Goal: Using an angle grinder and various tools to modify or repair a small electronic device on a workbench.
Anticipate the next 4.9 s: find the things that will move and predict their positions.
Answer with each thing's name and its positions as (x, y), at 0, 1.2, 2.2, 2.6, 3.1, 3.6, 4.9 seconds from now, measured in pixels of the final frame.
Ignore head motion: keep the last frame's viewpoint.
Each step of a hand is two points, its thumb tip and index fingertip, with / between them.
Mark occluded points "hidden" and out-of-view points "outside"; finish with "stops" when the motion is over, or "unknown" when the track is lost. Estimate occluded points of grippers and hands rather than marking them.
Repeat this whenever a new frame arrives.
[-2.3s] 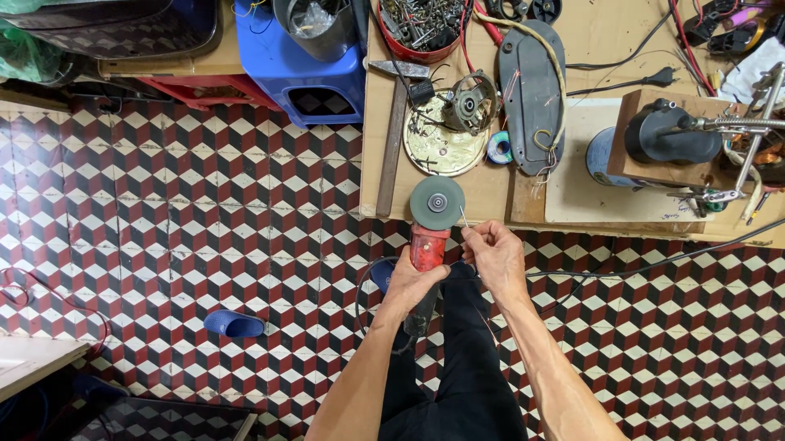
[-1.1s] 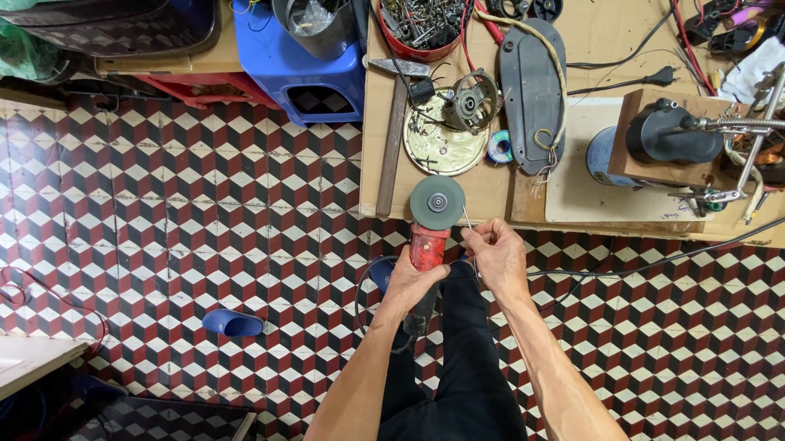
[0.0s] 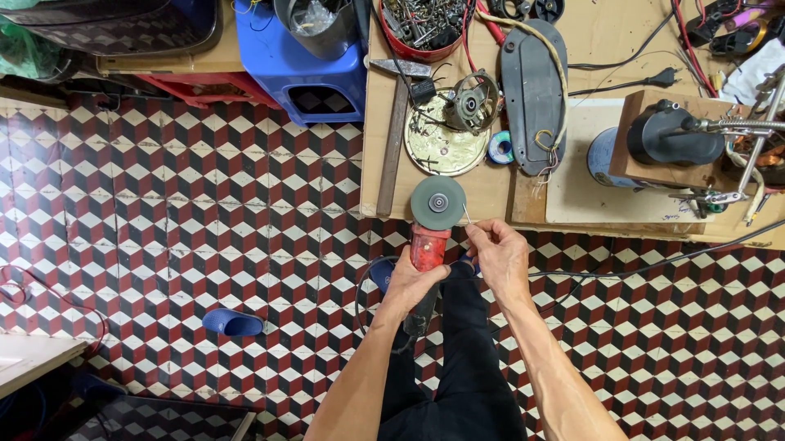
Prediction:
right hand: (470, 226)/(468, 235) (472, 227)/(464, 235) (484, 233)/(481, 236) (483, 228)/(477, 231) stops

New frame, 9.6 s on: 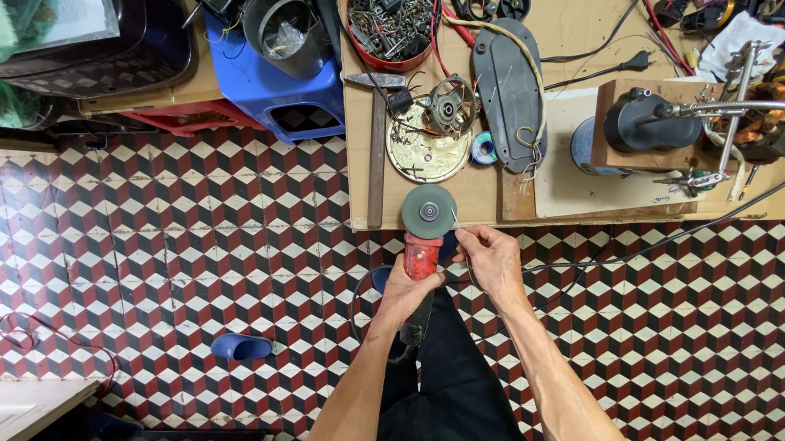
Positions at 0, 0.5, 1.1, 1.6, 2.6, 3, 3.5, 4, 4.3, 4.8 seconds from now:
right hand: (460, 232)/(455, 239) (459, 232)/(453, 240) (459, 232)/(451, 241) (460, 231)/(449, 245) (474, 229)/(467, 228) stops

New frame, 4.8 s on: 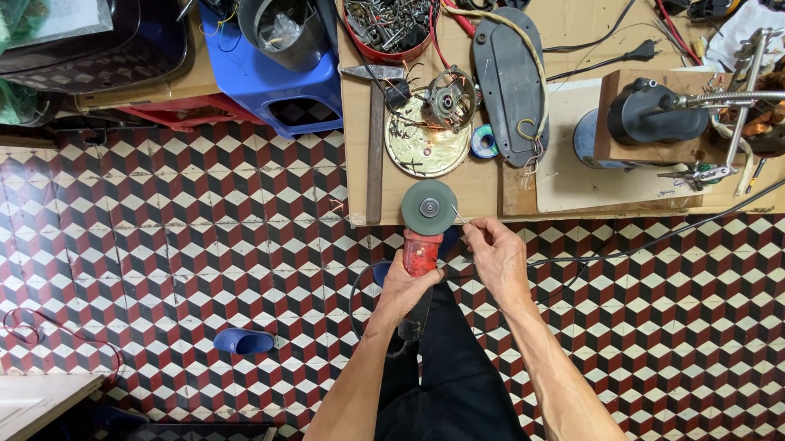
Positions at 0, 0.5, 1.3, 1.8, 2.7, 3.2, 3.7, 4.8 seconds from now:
red angle grinder: (422, 250) (423, 250) (423, 251) (424, 252) (424, 252) (424, 252) (424, 252) (424, 283)
thin metal rod: (467, 227) (467, 228) (467, 228) (467, 229) (465, 229) (465, 230) (465, 230) (513, 254)
left hand: (442, 273)/(422, 252) (443, 274)/(421, 253) (443, 274)/(422, 254) (443, 275)/(422, 254) (444, 275)/(422, 254) (443, 275)/(422, 255) (444, 275)/(422, 255) (443, 304)/(424, 285)
right hand: (469, 227)/(469, 228) (467, 230)/(468, 231) (466, 230)/(469, 232) (467, 230)/(465, 231) (466, 230)/(462, 234) (468, 229)/(461, 237) (468, 229)/(459, 239) (517, 253)/(499, 257)

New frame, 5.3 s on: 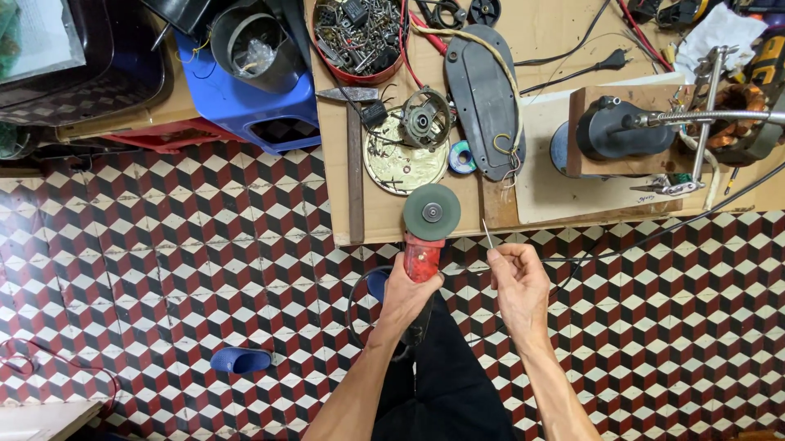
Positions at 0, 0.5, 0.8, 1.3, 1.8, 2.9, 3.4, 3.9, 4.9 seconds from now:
red angle grinder: (422, 256) (424, 257) (431, 253) (429, 235) stops
thin metal rod: (492, 246) (491, 238) (497, 238) (493, 243) (474, 215) stops
left hand: (440, 276)/(421, 259) (442, 281)/(422, 263) (448, 276)/(428, 258) (448, 258)/(427, 240) stops
right hand: (492, 254)/(493, 255) (490, 246)/(491, 247) (495, 246)/(496, 248) (491, 250)/(491, 251) (475, 222)/(472, 224) (475, 218)/(468, 233) (473, 218)/(466, 225) stops

